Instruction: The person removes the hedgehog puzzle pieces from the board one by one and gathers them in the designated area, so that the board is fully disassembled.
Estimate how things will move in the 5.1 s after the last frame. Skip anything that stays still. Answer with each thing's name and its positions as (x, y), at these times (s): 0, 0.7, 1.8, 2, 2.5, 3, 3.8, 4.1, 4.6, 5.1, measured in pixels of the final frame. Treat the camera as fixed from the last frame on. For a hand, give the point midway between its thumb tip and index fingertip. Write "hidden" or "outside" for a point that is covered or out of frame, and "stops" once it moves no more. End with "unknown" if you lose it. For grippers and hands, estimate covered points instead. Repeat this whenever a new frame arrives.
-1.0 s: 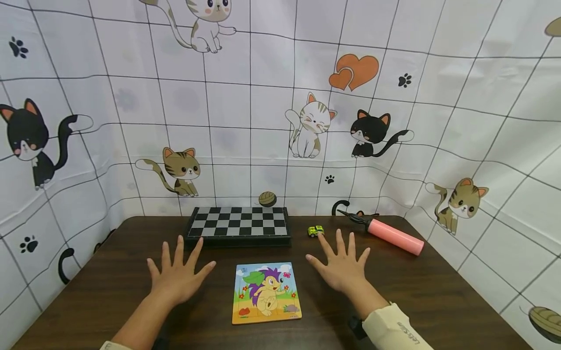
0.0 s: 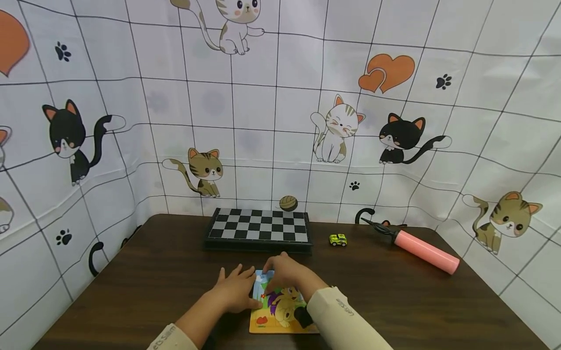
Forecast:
sky and green leaf corner puzzle piece: (264, 280) (266, 278) (302, 260) (328, 266) (341, 272) stops
right hand: (261, 283) (265, 271) (301, 250) (326, 255) (338, 260) (303, 267) (274, 286) (274, 285) (273, 282) (280, 270)

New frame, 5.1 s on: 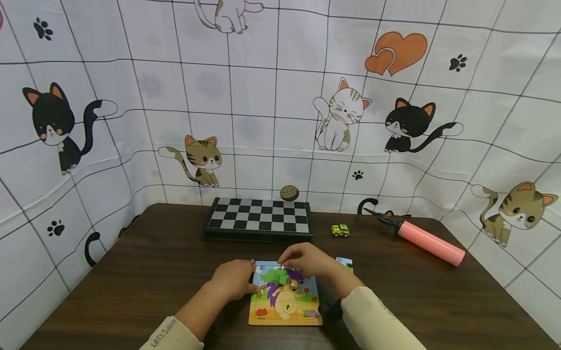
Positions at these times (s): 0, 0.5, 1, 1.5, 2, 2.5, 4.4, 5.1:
green and purple edge puzzle piece: (288, 274) (362, 266) (386, 270) stops
pink butterfly corner puzzle piece: (304, 273) (304, 273) (304, 273) (304, 273) (304, 273) (303, 274) hidden (418, 274)
right hand: (280, 262) (349, 253) (371, 255) (354, 251) (295, 282) (294, 282) unknown

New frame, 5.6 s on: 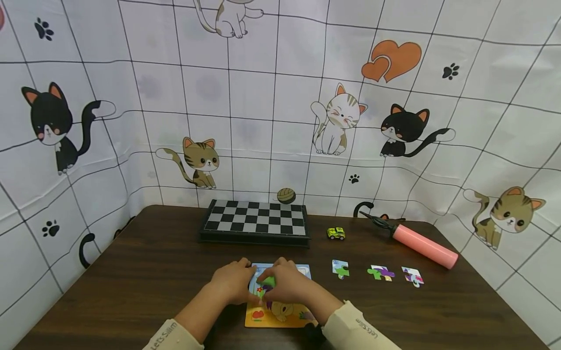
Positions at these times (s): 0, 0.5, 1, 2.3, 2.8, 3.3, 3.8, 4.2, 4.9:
red flower and purple spines puzzle piece: (262, 293) (263, 290) (261, 289) (344, 294) (346, 292) stops
right hand: (256, 293) (257, 290) (256, 277) (334, 275) (305, 276) (278, 285) (277, 293) (274, 293) (273, 275)

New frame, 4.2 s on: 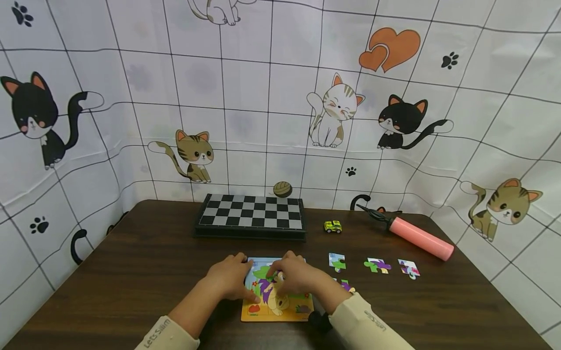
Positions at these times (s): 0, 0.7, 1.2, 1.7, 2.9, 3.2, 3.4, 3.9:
hedgehog face and body puzzle piece: (277, 286) (280, 284) (301, 281) (386, 290) (382, 288) stops
right hand: (270, 288) (270, 270) (298, 260) (367, 271) (301, 280) (287, 287) (288, 289) (285, 278)

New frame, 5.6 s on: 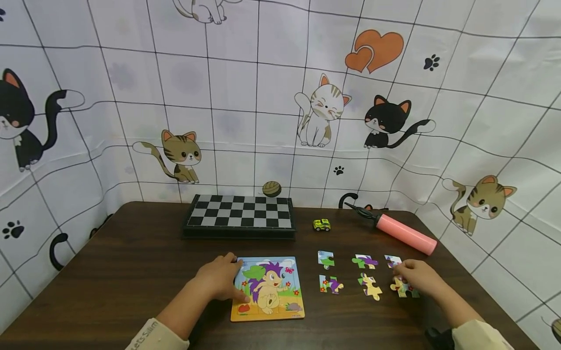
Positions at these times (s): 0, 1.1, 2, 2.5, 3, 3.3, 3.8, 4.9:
red apple corner puzzle piece: (245, 307) (245, 307) (244, 305) (247, 297) (326, 298) (339, 317) (334, 314) hidden

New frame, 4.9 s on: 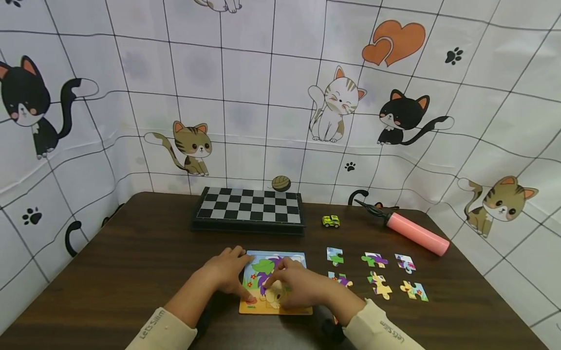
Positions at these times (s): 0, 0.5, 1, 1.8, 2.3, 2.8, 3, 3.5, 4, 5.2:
yellow hedgehog feet puzzle piece: (274, 299) (276, 296) (293, 284) (391, 320) (387, 311) (384, 315) stops
yellow corner puzzle piece with gray rock: (299, 300) (299, 300) (299, 300) (299, 300) (299, 300) (299, 300) (299, 300) (299, 300) (296, 293) (418, 310)
right hand: (271, 297) (270, 290) (286, 267) (376, 302) (374, 289) (368, 277) (346, 276) (291, 288) (293, 292) (401, 286)

